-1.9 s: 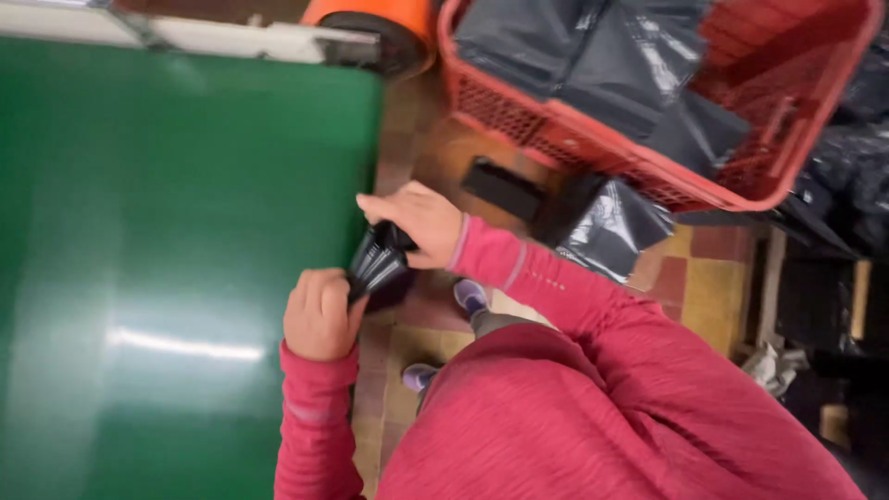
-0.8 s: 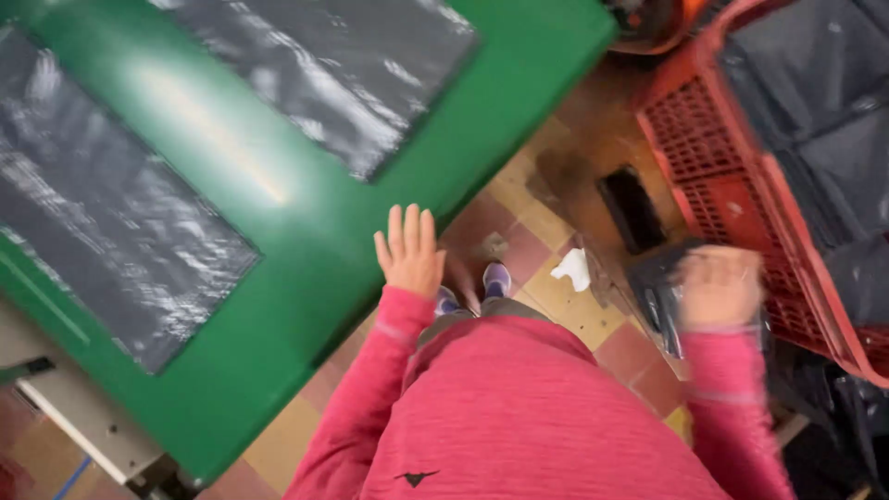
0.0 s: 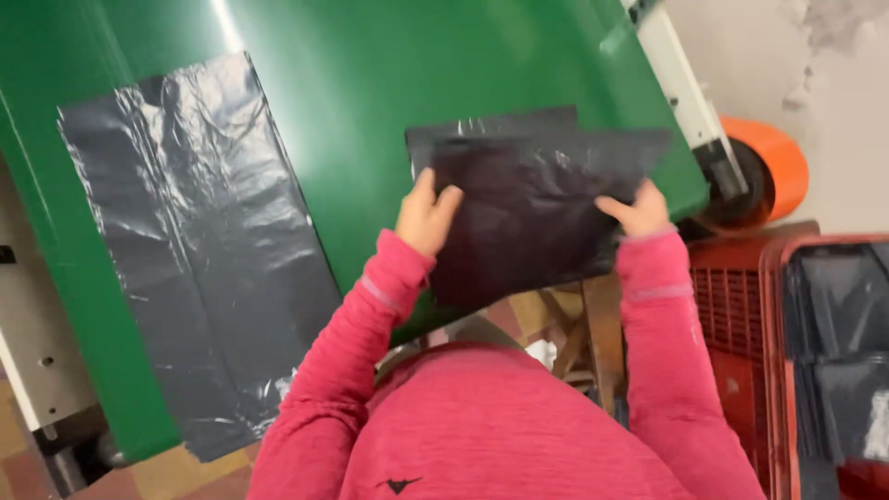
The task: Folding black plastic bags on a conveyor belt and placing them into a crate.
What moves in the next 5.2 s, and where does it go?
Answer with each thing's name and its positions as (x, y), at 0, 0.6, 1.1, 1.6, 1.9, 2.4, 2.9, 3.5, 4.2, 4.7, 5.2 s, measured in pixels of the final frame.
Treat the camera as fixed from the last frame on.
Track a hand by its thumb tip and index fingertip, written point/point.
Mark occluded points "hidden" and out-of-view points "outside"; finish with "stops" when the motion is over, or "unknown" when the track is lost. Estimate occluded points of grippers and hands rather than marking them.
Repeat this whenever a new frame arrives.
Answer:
black plastic bag: (528, 208) (506, 183) (505, 144) (521, 128) (522, 138) (535, 154) (540, 179) stops
black plastic bag: (201, 250) (201, 250) (201, 250) (201, 250) (201, 250) (201, 250) (201, 250) (293, 265) (271, 214) (283, 211) (284, 213)
left hand: (461, 192)/(446, 177) (428, 152)/(404, 140) (426, 114)/(423, 101) (466, 189)/(472, 181) (488, 208)/(485, 206) (499, 140)/(484, 142) (421, 327)/(401, 301) (266, 391)/(264, 389) (174, 268)/(164, 253) (172, 144)/(155, 136) (126, 188)/(200, 176)
right hand: (603, 201)/(614, 179) (551, 120)/(559, 88) (561, 81)/(562, 70) (586, 145)/(577, 138) (523, 211)/(506, 188) (559, 184)/(552, 175) (500, 315)/(499, 313) (399, 325)/(402, 315) (445, 193)/(397, 218) (309, 133)/(312, 94) (323, 189)/(309, 181)

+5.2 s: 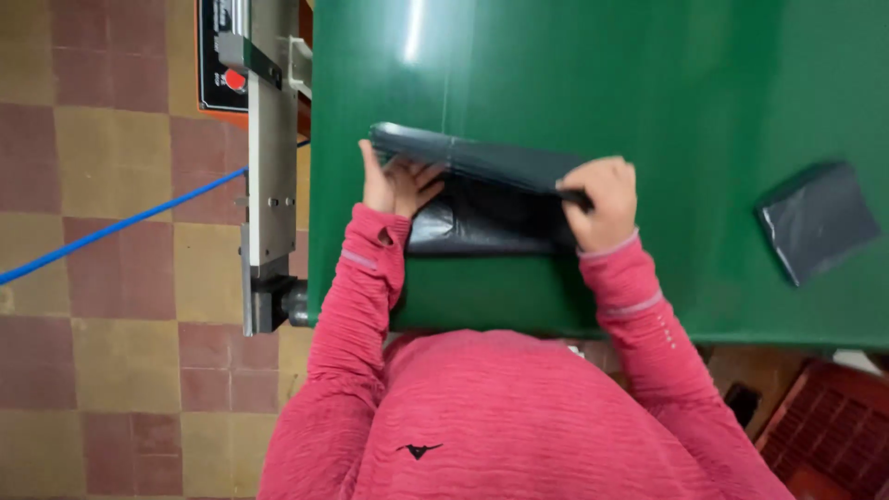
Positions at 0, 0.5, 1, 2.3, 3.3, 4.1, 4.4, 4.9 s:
black plastic bag: (817, 221) (817, 221) (817, 221) (871, 218) outside outside stops
black plastic bag: (486, 192) (491, 237) (545, 236) (878, 217) outside outside stops
black plastic bag: hidden hidden hidden hidden hidden outside outside (831, 406)
left hand: (369, 137)/(428, 137) (432, 284)/(412, 250) (507, 204)/(502, 224) (879, 194)/(872, 171) outside (747, 480)/(768, 472) (703, 456)/(733, 438) (698, 425)/(718, 414)
right hand: (568, 190)/(564, 180) (548, 277)/(545, 260) (536, 285)/(534, 267) outside outside outside (742, 458)/(750, 441) (720, 416)/(724, 395)

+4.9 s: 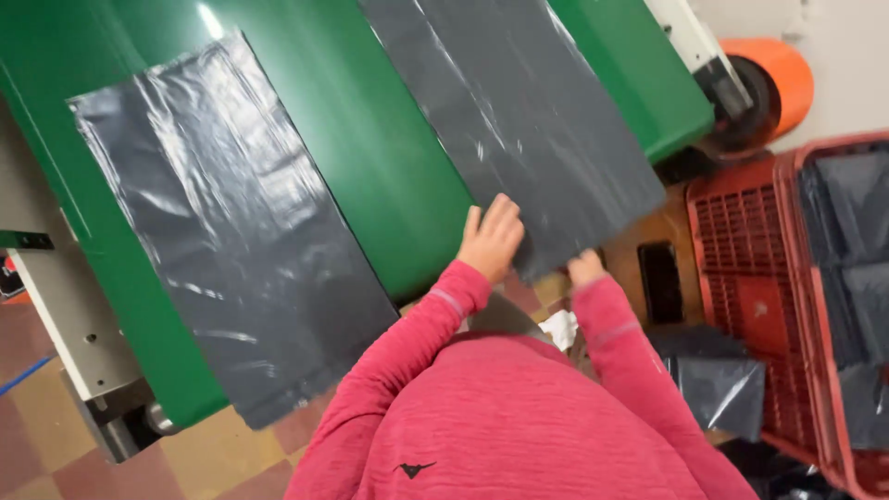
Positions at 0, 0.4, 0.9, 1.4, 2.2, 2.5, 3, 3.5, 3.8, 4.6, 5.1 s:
black plastic bag: (514, 111) (470, 100) (452, 53) (453, 97) (494, 134) (509, 145) (522, 168) stops
black plastic bag: (229, 229) (229, 229) (229, 229) (229, 229) (229, 229) (229, 229) (229, 229) (295, 224) (302, 199) (296, 226) (241, 205)
left hand: (505, 238)/(513, 217) (447, 155)/(439, 150) (372, 69)/(362, 73) (391, 106)/(429, 99) (482, 213)/(472, 210) (468, 107)/(467, 138) (435, 233)/(419, 227) (256, 369)/(260, 370) (292, 321)/(297, 323) (284, 354)/(282, 343) (97, 230)/(122, 225)
right hand: (565, 248)/(560, 228) (612, 136)/(623, 98) (515, 11)/outside (523, 65)/(519, 54) (484, 217)/(469, 187) (539, 172)/(527, 160) (552, 242)/(556, 239) (417, 290)/(404, 287) (417, 276)/(416, 269) (430, 296)/(435, 262) (346, 124)/(325, 145)

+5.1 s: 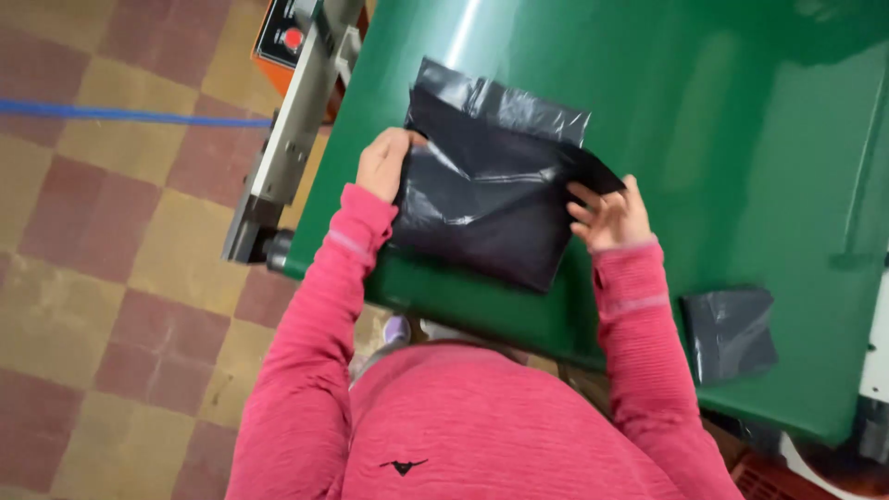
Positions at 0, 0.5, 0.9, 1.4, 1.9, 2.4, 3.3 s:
black plastic bag: (731, 333) (731, 333) (731, 333) (731, 333) (731, 333) (731, 333) (759, 319)
black plastic bag: (489, 183) (482, 166) (485, 160) (490, 211) (529, 229) (580, 275) (747, 307)
left hand: (404, 142)/(419, 148) (427, 126)/(422, 96) (446, 128)/(464, 132) (418, 240)/(422, 216) (505, 183)/(485, 200) (585, 261)/(581, 250) (756, 301)/(750, 279)
right hand: (631, 180)/(590, 180) (547, 125)/(567, 93) (553, 156)/(554, 143) (522, 268)/(521, 242) (534, 262)/(532, 258) (581, 296)/(589, 290) (802, 362)/(845, 362)

